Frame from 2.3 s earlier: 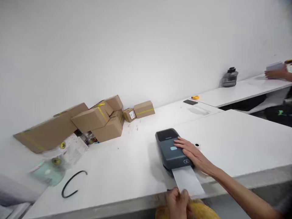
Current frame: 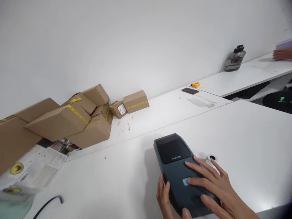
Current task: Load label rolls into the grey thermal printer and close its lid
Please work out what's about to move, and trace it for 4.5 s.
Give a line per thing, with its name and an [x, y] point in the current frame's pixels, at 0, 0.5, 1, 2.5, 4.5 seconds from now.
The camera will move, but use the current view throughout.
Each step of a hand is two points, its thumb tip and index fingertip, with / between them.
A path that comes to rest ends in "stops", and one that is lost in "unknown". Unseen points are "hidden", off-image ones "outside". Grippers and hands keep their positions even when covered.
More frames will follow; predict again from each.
grey thermal printer: [185, 176] [186, 176] [185, 175] [176, 162] [176, 162]
large white label roll: hidden hidden hidden [178, 164] [187, 131]
small white label roll: [212, 160] [212, 160] [212, 160] [212, 160] [195, 161]
right hand: [200, 199]/[188, 182] [217, 195]/[205, 165] [204, 171]/[184, 141] [184, 178]/[167, 161] [199, 174]/[188, 163]

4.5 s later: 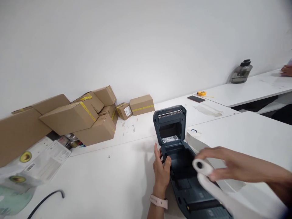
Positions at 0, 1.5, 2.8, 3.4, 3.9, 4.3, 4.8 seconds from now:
grey thermal printer: [185, 167] [185, 167] [200, 189] [198, 190] [199, 192] [199, 192] [202, 197]
small white label roll: [202, 167] [185, 172] hidden hidden hidden hidden [189, 178]
left hand: [167, 155]/[156, 144] [193, 194]/[199, 200] outside outside/[206, 215] outside outside outside/[179, 201]
right hand: [211, 177]/[198, 165] [186, 173]/[185, 172] outside/[212, 203] [231, 218]/[214, 205] outside/[209, 199] [215, 212]/[198, 194] [248, 210]/[223, 173]

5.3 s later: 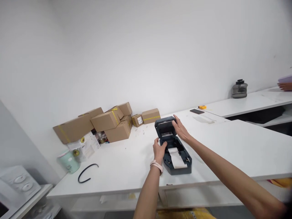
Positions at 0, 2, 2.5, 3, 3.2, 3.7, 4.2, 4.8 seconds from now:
large white label roll: [185, 133] [185, 133] [180, 134] [175, 135] [171, 141] [171, 145] stops
small white label roll: [173, 150] hidden [195, 137] stops
left hand: [163, 141]/[159, 138] [164, 140]/[157, 137] [164, 141]/[157, 135] [164, 139]/[157, 135] [164, 140]/[157, 136] [162, 140]/[157, 136] [163, 140]/[158, 137] [159, 142]/[155, 143]

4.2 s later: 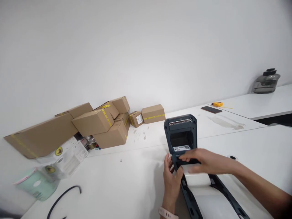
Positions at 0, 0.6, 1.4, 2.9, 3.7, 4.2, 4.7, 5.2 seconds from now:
grey thermal printer: [192, 172] [203, 182] [204, 190] [207, 192] [207, 192] [208, 192] [209, 191] [208, 184]
left hand: [181, 165]/[168, 153] [173, 167]/[164, 162] outside/[176, 197] outside/[190, 218] unknown
right hand: [188, 168]/[179, 159] [215, 137]/[199, 134] outside/[226, 205] [252, 217]/[228, 211] [234, 207]/[212, 197] [250, 213]/[225, 186] [243, 212]/[221, 182] [203, 134]/[198, 117]

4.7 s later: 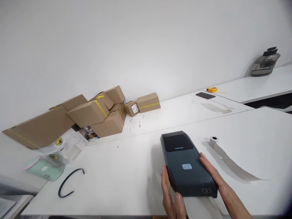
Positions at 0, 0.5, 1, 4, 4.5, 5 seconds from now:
grey thermal printer: [187, 165] [183, 160] [179, 154] stops
small white label roll: [214, 141] [214, 141] [214, 141] [214, 141] [202, 148] [191, 155]
left hand: [174, 190]/[162, 169] [158, 146]/[155, 142] [170, 158]/[162, 144] [171, 161]/[170, 148] stops
right hand: [211, 179]/[199, 159] [182, 119]/[181, 104] [174, 115]/[177, 102] [221, 133]/[210, 132] unknown

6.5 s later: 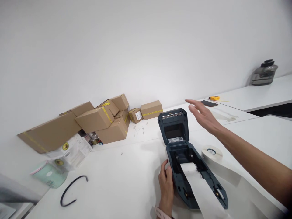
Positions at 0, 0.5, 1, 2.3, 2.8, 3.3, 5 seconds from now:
grey thermal printer: [186, 161] [190, 161] [192, 172] [193, 172] [193, 172] [194, 169] [187, 161]
left hand: [168, 163]/[167, 160] [209, 218]/[208, 212] outside/[209, 218] unknown
right hand: [188, 107]/[182, 105] [192, 118]/[184, 117] [220, 197]/[204, 181] [228, 193]/[205, 181] [207, 186]/[194, 175] [228, 184]/[216, 161] unknown

